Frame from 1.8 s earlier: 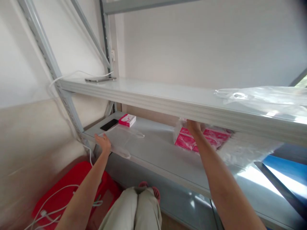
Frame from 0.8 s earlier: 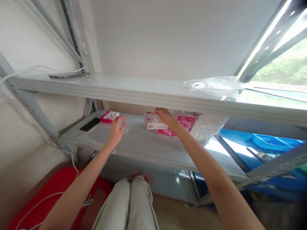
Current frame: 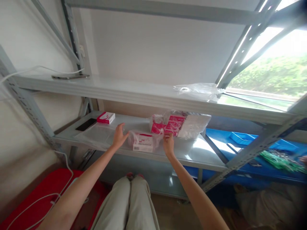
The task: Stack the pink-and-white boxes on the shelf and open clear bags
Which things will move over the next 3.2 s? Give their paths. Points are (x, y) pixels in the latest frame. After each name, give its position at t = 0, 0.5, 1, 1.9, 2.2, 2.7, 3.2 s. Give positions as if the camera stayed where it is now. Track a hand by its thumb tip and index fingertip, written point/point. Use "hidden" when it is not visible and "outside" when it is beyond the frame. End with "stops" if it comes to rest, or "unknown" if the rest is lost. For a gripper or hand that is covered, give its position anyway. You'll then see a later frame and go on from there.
clear plastic bag: (145, 138) (143, 140) (142, 144) (143, 149) (143, 153) (147, 152) (151, 147)
left hand: (129, 131)/(127, 124) (133, 143)/(135, 142) (138, 155)/(143, 154) (133, 135)/(134, 137) (131, 143)/(132, 140) (133, 148)/(134, 139) (137, 150)/(135, 140)
right hand: (165, 135)/(164, 133) (152, 146)/(151, 143) (146, 160)/(146, 160) (154, 137)/(152, 137) (154, 146)/(152, 141) (145, 149)/(142, 134) (144, 146)/(139, 134)

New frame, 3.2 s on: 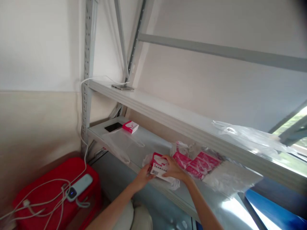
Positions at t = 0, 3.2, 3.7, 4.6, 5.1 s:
pink-and-white box: (159, 165) hidden hidden (133, 122) (133, 122)
clear plastic bag: (169, 181) (169, 181) (169, 181) (157, 181) (157, 175)

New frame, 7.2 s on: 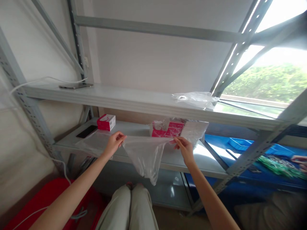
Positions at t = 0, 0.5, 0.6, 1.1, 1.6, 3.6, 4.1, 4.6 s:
clear plastic bag: (145, 155) (143, 145) (145, 143) (148, 144) (142, 148) (138, 162) (137, 160) (141, 156)
left hand: (127, 135)/(123, 138) (133, 140)/(128, 136) (130, 147)/(129, 146) (137, 144)/(138, 152) (127, 150)/(129, 155) (120, 168)/(123, 171) (119, 168)/(119, 170) (120, 162)/(118, 161)
right hand: (175, 137)/(173, 137) (155, 148)/(151, 145) (154, 148)/(150, 146) (141, 147)/(142, 142) (152, 149)/(152, 151) (129, 144)/(131, 143) (131, 143)/(132, 142) (140, 141)/(140, 141)

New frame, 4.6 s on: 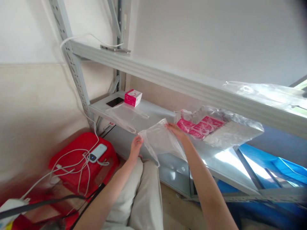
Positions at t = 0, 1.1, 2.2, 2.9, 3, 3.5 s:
clear plastic bag: (161, 140) (161, 137) (148, 127) (124, 116) (123, 117) (121, 115)
left hand: (143, 139)/(140, 137) (147, 141)/(148, 141) (145, 138)/(140, 133) (122, 123)/(117, 122) (123, 124)/(118, 123) (125, 124)/(116, 124)
right hand: (165, 126)/(164, 126) (166, 124)/(165, 125) (153, 109)/(152, 112) (126, 100)/(126, 99) stops

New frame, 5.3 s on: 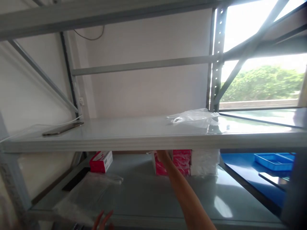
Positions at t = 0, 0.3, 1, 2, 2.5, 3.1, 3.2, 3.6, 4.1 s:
clear plastic bag: hidden hidden (147, 193) (147, 206) (148, 204) (149, 212) (150, 213) (143, 212) (154, 213)

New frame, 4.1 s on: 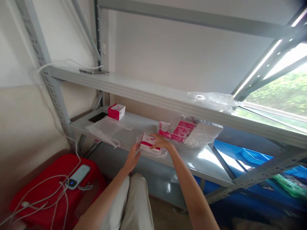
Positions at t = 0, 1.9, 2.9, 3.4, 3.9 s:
pink-and-white box: (151, 143) (127, 116) stops
clear plastic bag: (153, 151) (155, 147) (155, 147) (151, 142) (149, 149)
left hand: (139, 151)/(140, 145) (121, 115)/(123, 116) (124, 112)/(129, 109) (122, 133)/(124, 132) (148, 148)/(148, 139)
right hand: (151, 149)/(149, 136) (127, 122)/(130, 116) (141, 126)/(141, 122) (143, 138)/(143, 135) (155, 141)/(152, 137)

